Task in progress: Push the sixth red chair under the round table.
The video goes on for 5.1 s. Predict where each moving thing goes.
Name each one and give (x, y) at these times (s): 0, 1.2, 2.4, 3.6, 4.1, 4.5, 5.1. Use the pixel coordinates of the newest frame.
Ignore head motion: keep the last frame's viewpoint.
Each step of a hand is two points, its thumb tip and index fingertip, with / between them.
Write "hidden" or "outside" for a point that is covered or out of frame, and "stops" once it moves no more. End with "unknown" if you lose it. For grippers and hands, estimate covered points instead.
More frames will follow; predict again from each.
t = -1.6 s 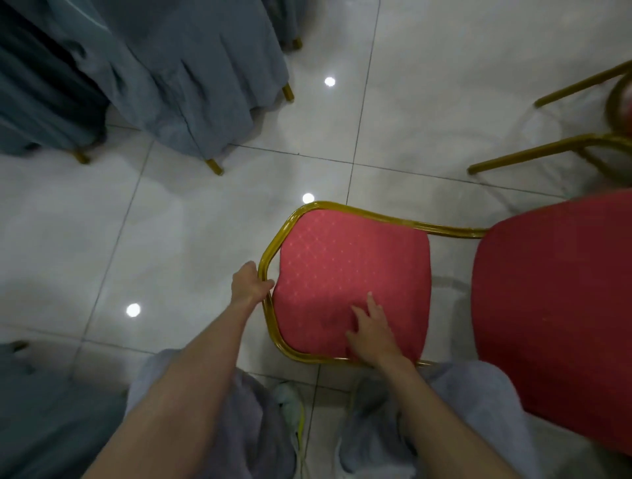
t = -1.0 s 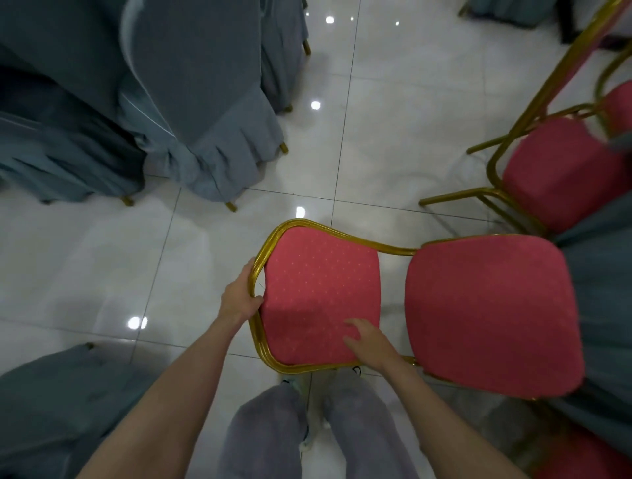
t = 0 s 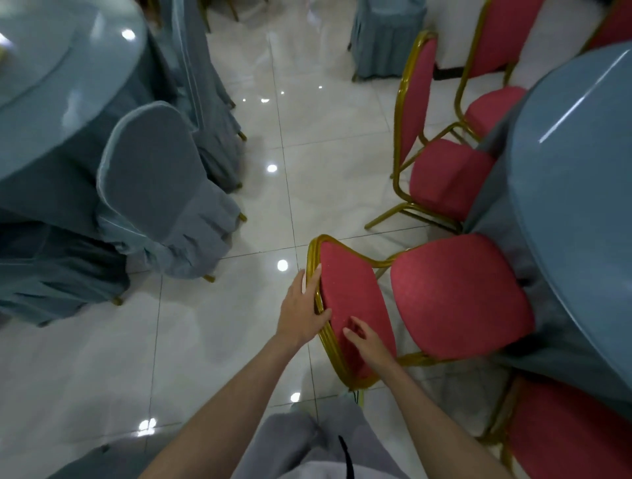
red chair with gold frame: (400, 306) (451, 295) (433, 297) (424, 301) (437, 302) (440, 300) (440, 297)
left hand: (335, 308)/(318, 267) (466, 263)/(445, 255) (389, 235)/(401, 251) (377, 238)/(394, 256) (405, 245)/(417, 260) (409, 244)/(420, 257) (425, 298)/(435, 296)
right hand: (343, 328)/(350, 316) (478, 318)/(468, 316) (413, 324)/(425, 321) (402, 325)/(417, 327) (428, 332)/(451, 335) (430, 328)/(454, 330) (440, 358)/(454, 353)

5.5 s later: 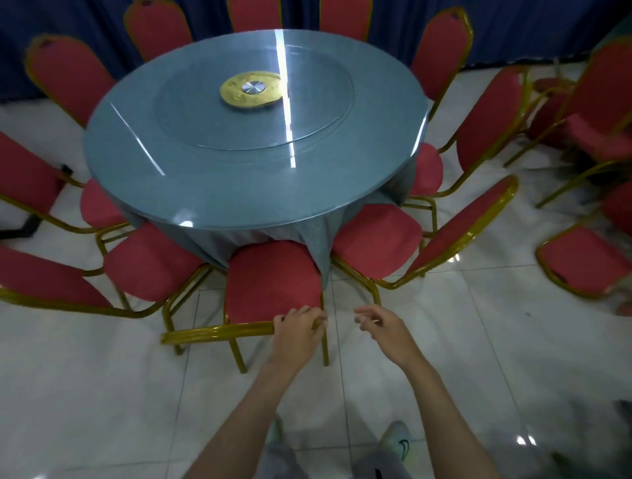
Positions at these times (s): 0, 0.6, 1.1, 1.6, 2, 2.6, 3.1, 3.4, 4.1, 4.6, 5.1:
red chair with gold frame: (267, 306) (283, 305) stops
left hand: (325, 320)/(326, 319) (434, 265)/(437, 267) (452, 201)/(457, 201) (441, 195)/(445, 196) (471, 214)/(477, 219) (521, 187)/(511, 203) (495, 203)/(499, 206) (470, 228)/(472, 227) (343, 372)/(348, 366) (158, 455)/(163, 445) outside
right hand: (361, 318)/(354, 313) (489, 272)/(481, 267) (499, 201)/(492, 194) (494, 169)/(488, 169) (507, 181)/(505, 183) (527, 197)/(516, 186) (514, 170)/(508, 169) (479, 190)/(481, 189) (342, 287)/(340, 295) (177, 335)/(171, 344) (77, 331)/(69, 340)

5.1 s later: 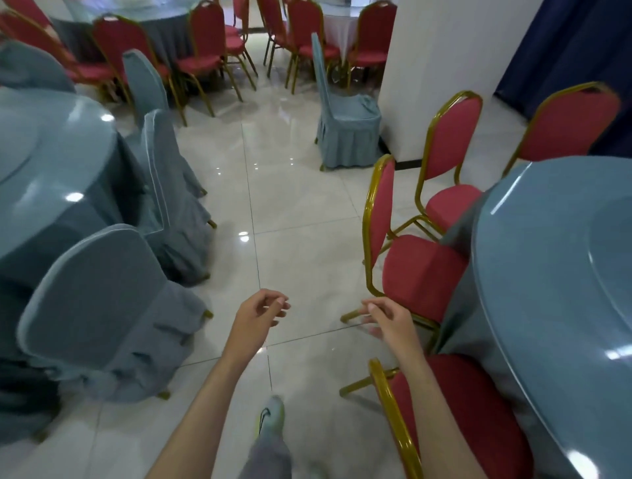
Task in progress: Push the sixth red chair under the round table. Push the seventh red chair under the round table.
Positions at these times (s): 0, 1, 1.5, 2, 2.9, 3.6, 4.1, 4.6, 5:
red chair with gold frame: (405, 257) (405, 257) (405, 257) (405, 257) (400, 252) (407, 256) (407, 250) (421, 288) (421, 288)
left hand: (279, 301)/(285, 303) (338, 152)/(340, 153) (388, 132)/(389, 134) (394, 157)/(395, 158) (395, 166)/(382, 168) (398, 170)/(385, 167) (391, 179)/(379, 178) (374, 229)/(360, 230) (341, 313)/(325, 309)
right hand: (371, 307)/(363, 304) (384, 166)/(379, 162) (411, 161)/(408, 157) (398, 189)/(396, 189) (364, 184)/(369, 201) (368, 198)/(377, 204) (358, 203)/(361, 202) (328, 270)/(334, 266) (269, 365)/(278, 358)

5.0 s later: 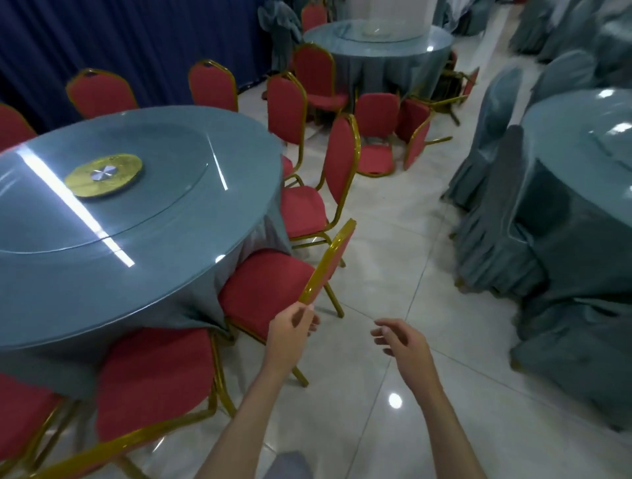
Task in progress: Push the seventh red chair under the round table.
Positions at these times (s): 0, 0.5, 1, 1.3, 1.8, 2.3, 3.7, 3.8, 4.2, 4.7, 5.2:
left hand: (310, 306)/(316, 323) (358, 222)/(365, 231) (382, 169)/(387, 175) (405, 153)/(409, 158) (426, 117)/(430, 122) (410, 94)/(415, 96) (383, 73)/(386, 74) (380, 72)/(383, 73) (374, 83)/(375, 85) (373, 129)/(373, 130) (370, 162)/(370, 164)
right hand: (385, 329)/(376, 326) (412, 270)/(404, 266) (435, 192)/(429, 191) (442, 175)/(436, 173) (454, 130)/(449, 131) (435, 105)/(431, 105) (413, 79)/(410, 80) (409, 80)/(407, 80) (403, 87)/(400, 88) (393, 134)/(391, 134) (386, 167)/(386, 169)

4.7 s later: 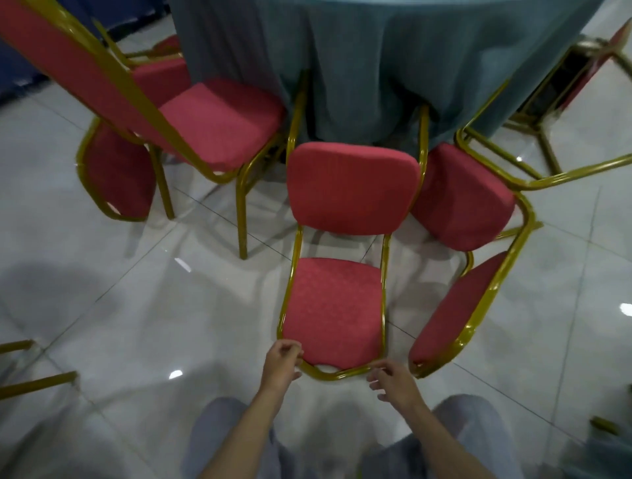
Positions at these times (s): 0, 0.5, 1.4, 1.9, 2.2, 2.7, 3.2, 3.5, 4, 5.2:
red chair with gold frame: (344, 249) (344, 249) (343, 247) (341, 246) (343, 245) (348, 243) (351, 239) (355, 252) (363, 220) (356, 125)
left hand: (299, 349)/(301, 348) (311, 361)/(312, 361) (320, 366)/(317, 371) (316, 367)/(315, 373) (313, 377)/(311, 384) (312, 416)/(304, 419) (305, 448)/(290, 436) (318, 475)/(290, 456) (336, 334)/(303, 338) outside/(332, 5)
right hand: (378, 372)/(370, 370) (355, 388)/(353, 392) (351, 393)/(347, 394) (349, 381)/(344, 381) (353, 384)/(347, 387) (369, 410)/(365, 412) (402, 448)/(393, 459) outside (507, 354)/(476, 359) outside/(468, 30)

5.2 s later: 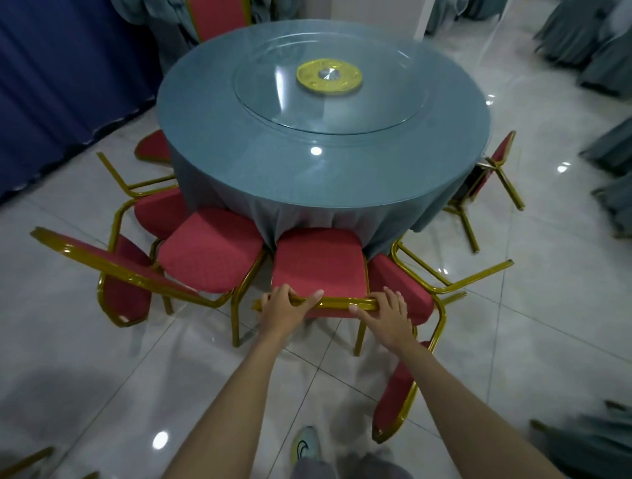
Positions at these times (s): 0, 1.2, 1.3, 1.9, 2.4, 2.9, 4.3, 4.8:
left hand: (322, 292)/(300, 303) (374, 357)/(347, 338) (393, 374)/(386, 362) (479, 395)/(487, 392) (483, 316)/(491, 314) (446, 272)/(450, 269) (469, 400)/(465, 394) (447, 432)/(444, 426)
right hand: (352, 306)/(367, 296) (463, 409)/(458, 398) (488, 423)/(480, 417) (578, 409)/(566, 404) (549, 313)/(540, 312) (492, 266)/(485, 268) (476, 340)/(476, 344) (457, 363)/(436, 361)

